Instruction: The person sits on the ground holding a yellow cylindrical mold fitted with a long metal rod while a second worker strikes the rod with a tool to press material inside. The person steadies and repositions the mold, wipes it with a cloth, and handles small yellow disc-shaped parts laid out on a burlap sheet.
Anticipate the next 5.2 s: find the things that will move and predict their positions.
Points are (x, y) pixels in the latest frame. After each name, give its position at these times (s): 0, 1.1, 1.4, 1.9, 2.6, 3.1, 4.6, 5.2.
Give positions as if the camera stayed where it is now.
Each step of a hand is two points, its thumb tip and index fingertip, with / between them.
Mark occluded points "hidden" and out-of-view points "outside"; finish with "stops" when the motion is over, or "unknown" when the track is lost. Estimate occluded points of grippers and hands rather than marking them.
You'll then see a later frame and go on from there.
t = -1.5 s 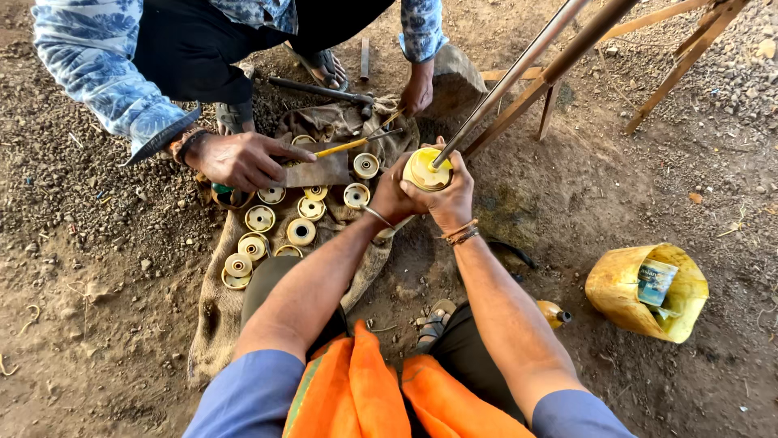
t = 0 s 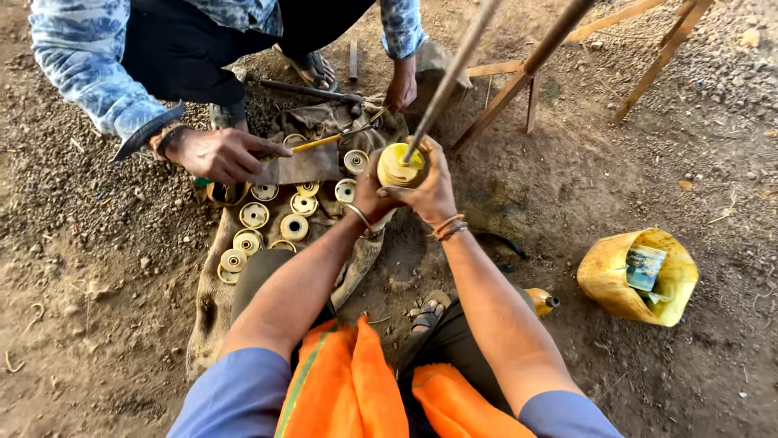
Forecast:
yellow cylinder with long metal rod: (401, 168) (399, 173) (399, 173) (400, 173) (408, 186) (410, 178) (395, 179) (400, 171)
left hand: (416, 195)/(396, 152) (415, 197)/(401, 152) (418, 194)/(396, 153) (415, 198)/(399, 157) (423, 212)/(408, 164) (422, 188)/(401, 158) (408, 206)/(403, 161) (412, 183)/(396, 156)
right hand: (382, 187)/(416, 137) (378, 184)/(404, 149) (378, 183)/(403, 149) (377, 183)/(404, 153) (410, 152)/(470, 110) (384, 193)/(414, 154) (379, 192)/(395, 151) (374, 187)/(405, 148)

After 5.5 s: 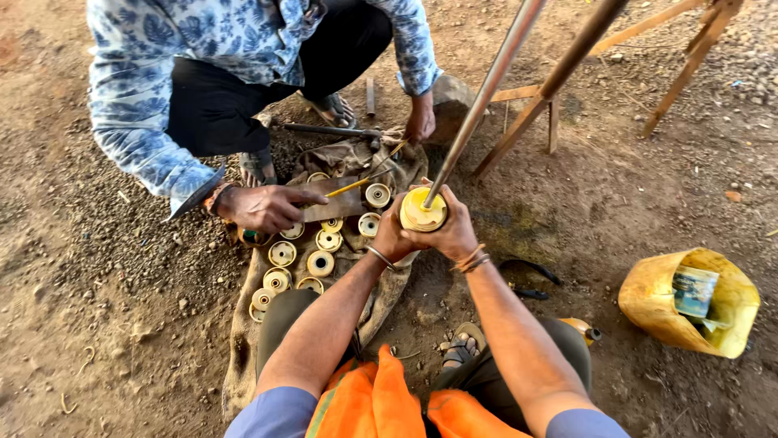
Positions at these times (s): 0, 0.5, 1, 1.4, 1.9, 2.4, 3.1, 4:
yellow cylinder with long metal rod: (423, 212) (422, 207) (421, 204) (421, 199) (415, 198) stops
left hand: (437, 239)/(420, 195) (435, 223)/(416, 191) (434, 219)/(418, 191) (434, 216)/(418, 184) (433, 221)/(415, 181) stops
right hand: (405, 235)/(422, 183) (399, 220)/(424, 185) (396, 220)/(424, 180) (391, 215)/(432, 183) (444, 263)/(458, 231) (446, 261)/(463, 232) (449, 249)/(464, 227) (462, 225)/(462, 220)

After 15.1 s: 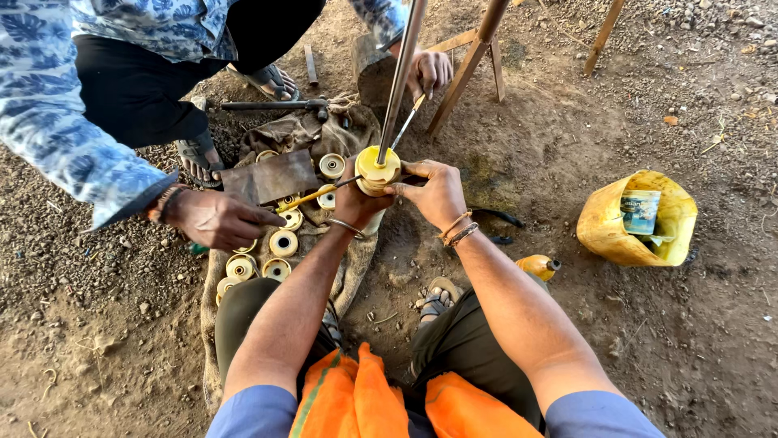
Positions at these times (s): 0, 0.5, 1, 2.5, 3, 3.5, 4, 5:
yellow cylinder with long metal rod: (378, 170) (376, 172) (379, 178) (382, 161) (375, 155) (368, 155) (371, 149) (385, 148)
left hand: (398, 194)/(375, 160) (396, 193)/(372, 159) (397, 203)/(376, 166) (398, 189)/(376, 146) (392, 182)/(373, 144) (387, 181)/(365, 143) (391, 173)/(370, 137) (390, 178)/(361, 135)
right hand: (388, 191)/(397, 163) (387, 191)/(397, 165) (391, 197)/(400, 169) (386, 188)/(401, 147) (377, 178)/(394, 142) (368, 181)/(387, 140) (358, 178)/(383, 134) (352, 160)/(394, 136)

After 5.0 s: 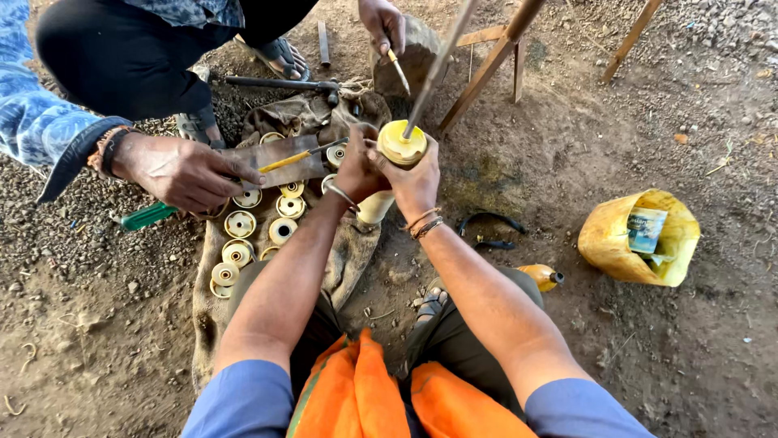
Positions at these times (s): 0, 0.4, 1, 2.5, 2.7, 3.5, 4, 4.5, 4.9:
yellow cylinder with long metal rod: (401, 146) (372, 152) (371, 157) (387, 159) (387, 158) (382, 155) (379, 159) (385, 156) (375, 160)
left hand: (403, 177)/(376, 129) (369, 182)/(373, 129) (387, 170)/(364, 151) (403, 190)/(380, 140) (406, 188)/(377, 139) (400, 185)/(381, 142) (398, 189)/(378, 144) (404, 184)/(382, 141) (398, 185)/(373, 148)
right hand: (368, 157)/(413, 135) (368, 186)/(384, 128) (357, 192)/(393, 144) (399, 106)/(397, 89) (397, 108)/(393, 89) (389, 105)/(383, 87) (382, 114)/(378, 93) (392, 107)/(387, 89) (376, 118)/(369, 96)

